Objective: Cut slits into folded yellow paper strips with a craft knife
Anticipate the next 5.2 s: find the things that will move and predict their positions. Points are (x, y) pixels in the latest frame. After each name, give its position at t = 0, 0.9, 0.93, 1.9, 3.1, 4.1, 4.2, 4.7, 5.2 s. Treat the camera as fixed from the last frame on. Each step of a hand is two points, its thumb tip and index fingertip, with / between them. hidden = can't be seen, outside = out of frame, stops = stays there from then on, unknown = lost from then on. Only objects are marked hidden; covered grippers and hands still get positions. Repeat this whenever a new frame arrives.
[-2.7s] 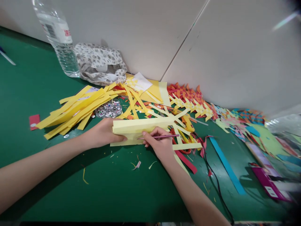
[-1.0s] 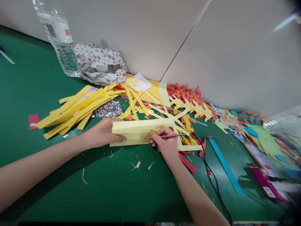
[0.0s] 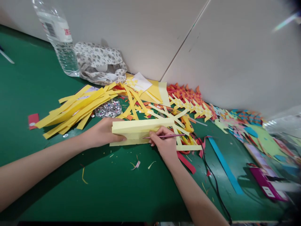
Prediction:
folded pale yellow paper sheet: (140, 132) (140, 131) (140, 131) (140, 131) (133, 123) (133, 124) (133, 124) (132, 129) (132, 129)
pink craft knife: (165, 136) (161, 136) (162, 136) (167, 136) (155, 141) (175, 141) (180, 146) (162, 141) (148, 139)
left hand: (126, 139)/(128, 131) (125, 138)/(129, 128) (125, 138)/(129, 129) (126, 139)/(128, 131) (129, 132)/(123, 133) (126, 132)/(124, 132) (124, 132)/(124, 133) (116, 136)/(122, 142) (123, 138)/(121, 138)
right hand: (147, 131)/(154, 138) (145, 132)/(153, 139) (146, 132)/(153, 139) (151, 131)/(158, 138) (142, 134)/(145, 137) (163, 130)/(161, 126) (167, 130)/(160, 125) (147, 138)/(147, 137) (146, 139)/(141, 137)

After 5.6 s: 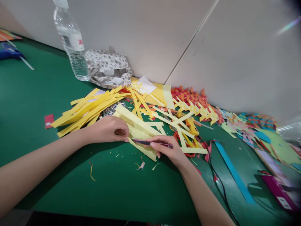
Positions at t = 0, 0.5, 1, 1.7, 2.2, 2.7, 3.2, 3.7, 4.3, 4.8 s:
pink craft knife: (152, 143) (156, 144) (154, 143) (158, 145) stops
right hand: (150, 143)/(145, 142) (153, 144)/(148, 142) (152, 144)/(147, 141) (156, 145)/(152, 143) (157, 147)/(153, 145) (154, 145)/(148, 143) (154, 145)/(148, 143) (156, 143)/(151, 142) (156, 143)/(152, 142) (154, 146)/(149, 144)

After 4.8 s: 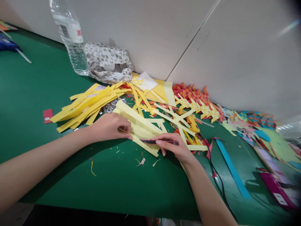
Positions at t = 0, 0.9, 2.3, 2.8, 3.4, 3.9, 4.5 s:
pink craft knife: (159, 142) (158, 141) (160, 144) (163, 147) (165, 148) (165, 148) (169, 149)
left hand: (132, 137)/(125, 134) (131, 136)/(125, 135) (136, 142)/(132, 141) stops
right hand: (155, 142)/(150, 140) (156, 142)/(150, 141) (157, 145)/(151, 143) (160, 148)/(153, 145) (163, 150)/(156, 148) (163, 148)/(156, 146) (167, 150)/(160, 148)

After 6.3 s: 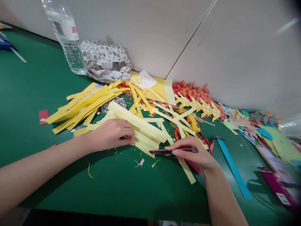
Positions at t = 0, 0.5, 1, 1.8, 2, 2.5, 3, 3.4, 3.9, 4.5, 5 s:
pink craft knife: (174, 151) (174, 153) (174, 157) (183, 161) (189, 161) (167, 153) (174, 157) (179, 159) (186, 158) (179, 159) (179, 159)
left hand: (135, 143)/(130, 141) (143, 152)/(140, 149) (146, 151)/(141, 150) (146, 150)/(141, 150) (144, 151)/(141, 150) (136, 146)/(139, 148) (137, 145)/(139, 147) (136, 144)/(138, 147) (138, 147)/(142, 151) (145, 157)/(148, 159) (139, 159)/(142, 165)
right hand: (171, 152)/(167, 151) (172, 155)/(165, 152) (172, 159)/(165, 154) (181, 163)/(176, 161) (184, 160)/(179, 159) (164, 154)/(158, 151) (171, 159)/(166, 155) (177, 160)/(170, 157) (183, 159)/(176, 156) (177, 161)/(171, 158) (177, 160)/(171, 159)

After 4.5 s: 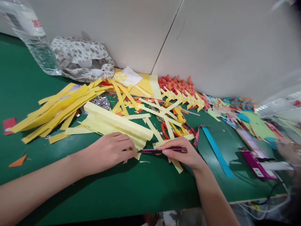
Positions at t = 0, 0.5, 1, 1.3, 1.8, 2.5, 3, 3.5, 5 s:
folded pale yellow paper sheet: (118, 127) (115, 128) (109, 134) (121, 125) (123, 110) (132, 137) (134, 141) (135, 141) (140, 137)
pink craft knife: (164, 151) (164, 151) (164, 150) (173, 115) (170, 106) (161, 116) (159, 116) (161, 117) (163, 118)
left hand: (132, 154)/(135, 155) (124, 157)/(129, 162) (112, 150)/(122, 145) (118, 127)/(117, 129) (116, 96)/(115, 92) (129, 117)/(127, 122) (129, 118)/(127, 121) (129, 118)/(128, 122) (135, 129)/(130, 121)
right hand: (162, 152)/(157, 151) (162, 152)/(157, 151) (163, 151)/(158, 150) (189, 122)/(180, 117) (169, 98)/(164, 105) (141, 118)/(156, 117) (140, 119)/(155, 118) (142, 119)/(157, 118) (146, 117)/(159, 117)

